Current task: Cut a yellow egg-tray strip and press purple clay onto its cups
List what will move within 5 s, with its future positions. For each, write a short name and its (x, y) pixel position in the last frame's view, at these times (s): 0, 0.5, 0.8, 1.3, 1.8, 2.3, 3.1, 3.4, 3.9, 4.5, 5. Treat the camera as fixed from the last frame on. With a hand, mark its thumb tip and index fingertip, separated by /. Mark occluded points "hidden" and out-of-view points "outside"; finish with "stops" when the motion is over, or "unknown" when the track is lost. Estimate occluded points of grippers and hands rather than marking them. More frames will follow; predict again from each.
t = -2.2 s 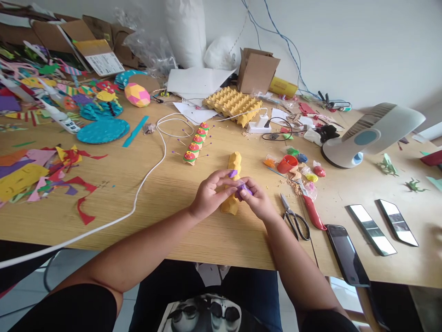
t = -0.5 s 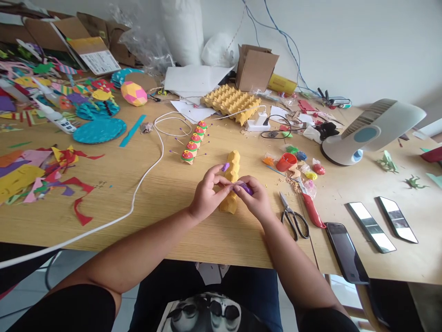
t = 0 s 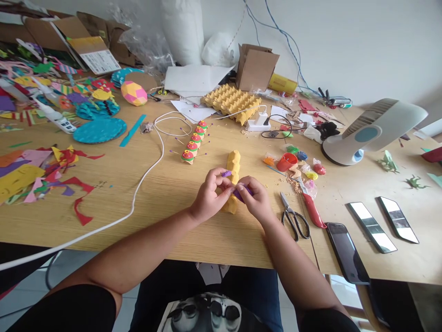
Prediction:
small purple clay piece: (227, 173) (228, 171) (231, 177) (237, 186) (241, 185) (236, 187) (238, 185) (238, 188) (238, 189) (236, 189) (233, 189)
plastic packet of purple clay: (242, 192) (255, 185) (262, 181) (266, 185) stops
left hand: (234, 188)/(229, 172) (220, 173)/(227, 170) (215, 169)/(230, 175) (216, 173)/(239, 185) (231, 183)/(234, 171) (234, 188)/(238, 184) (234, 188)/(239, 182) (237, 193)/(242, 180) (237, 190)/(240, 187) (236, 191)/(238, 188) (238, 194)/(237, 185)
right hand: (238, 185)/(239, 190) (255, 177)/(254, 183) (251, 178)/(252, 171) (235, 191)/(233, 183) (242, 181)/(239, 184) (236, 189)/(235, 190) (235, 189)/(236, 191) (241, 183)/(242, 198) (242, 183)/(241, 198) (237, 188)/(238, 196) (238, 186)/(239, 199)

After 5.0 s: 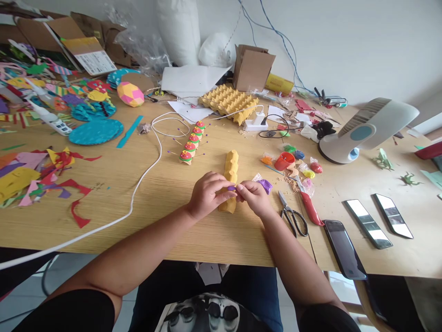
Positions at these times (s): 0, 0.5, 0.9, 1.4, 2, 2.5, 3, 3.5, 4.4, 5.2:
left hand: (236, 193)/(235, 184) (233, 188)/(237, 186) (233, 188)/(236, 184) (233, 188)/(233, 188) (232, 187)/(233, 185) (231, 183)/(231, 182) (230, 182)/(227, 186) (231, 183)/(223, 191) (230, 181)/(225, 186) (232, 187)/(234, 179)
right hand: (236, 185)/(237, 198) (233, 188)/(234, 192) (235, 185)/(236, 192) (234, 186)/(237, 199) (237, 183)/(237, 196) (234, 185)/(235, 186) (235, 182)/(235, 193) (236, 182)/(236, 195) (235, 183)/(236, 188) (235, 185)/(235, 187)

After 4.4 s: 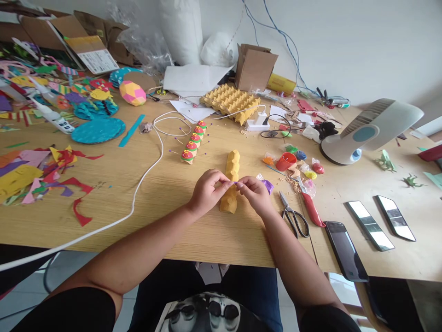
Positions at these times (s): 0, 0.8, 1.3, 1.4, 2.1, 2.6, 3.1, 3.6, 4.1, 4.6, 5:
left hand: (232, 182)/(227, 186) (234, 187)/(236, 179) (232, 188)/(235, 186) (232, 188)/(234, 187) (236, 189)/(238, 186) (236, 189)/(240, 184) (234, 187)/(236, 186) (235, 187)/(237, 180) (236, 187)/(237, 180) (235, 185)/(238, 183) (233, 181)/(234, 181)
right hand: (237, 183)/(237, 188) (236, 185)/(237, 187) (235, 188)/(235, 191) (235, 188)/(236, 190) (247, 190)/(244, 184) (237, 187)/(236, 189) (237, 187)/(236, 189) (240, 183)/(242, 188) (241, 181)/(243, 186) stops

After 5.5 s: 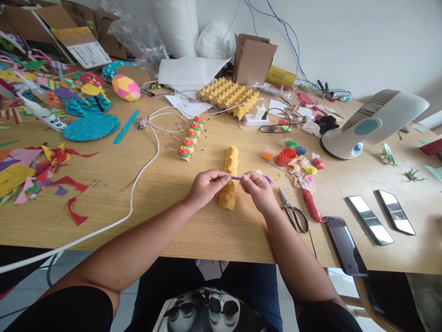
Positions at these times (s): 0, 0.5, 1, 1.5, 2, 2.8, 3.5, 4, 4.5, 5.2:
small purple clay piece: (235, 178) (235, 177) (234, 177) (233, 179) (234, 182) (230, 189) (230, 182) stops
yellow egg-tray strip: (230, 177) (230, 177) (230, 177) (230, 177) (230, 177) (231, 170) (232, 165) stops
left hand: (230, 177)/(231, 178) (229, 177)/(231, 176) (231, 179)/(233, 177) (233, 182)/(233, 174) (232, 181)/(233, 180) (229, 178)/(234, 179) (228, 178)/(229, 175) (228, 180)/(225, 182) (227, 183)/(225, 185) (227, 180)/(228, 177)
right hand: (242, 175)/(242, 185) (239, 176)/(238, 183) (241, 175)/(240, 182) (237, 179)/(238, 182) (235, 182)/(238, 185) (233, 190)/(236, 192) (234, 182)/(238, 186) (233, 183)/(240, 189) (233, 185)/(237, 189) (234, 183)/(234, 180)

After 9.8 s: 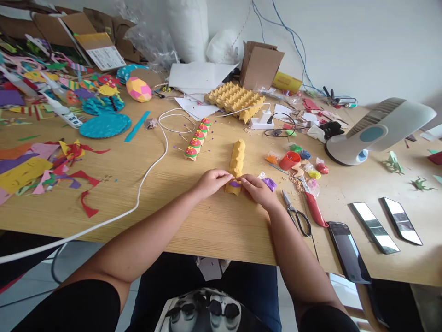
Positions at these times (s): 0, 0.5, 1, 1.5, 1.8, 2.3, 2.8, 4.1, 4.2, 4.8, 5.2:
left hand: (234, 177)/(235, 180) (236, 185)/(234, 180) stops
right hand: (240, 179)/(238, 184) (232, 186)/(235, 182) (233, 187)/(236, 184) (234, 188)/(236, 183) (234, 189)/(236, 183) (231, 187)/(236, 184) (234, 190)/(234, 184) (234, 188)/(233, 184) (235, 189)/(233, 184) (235, 191)/(234, 184) (236, 193)/(233, 182)

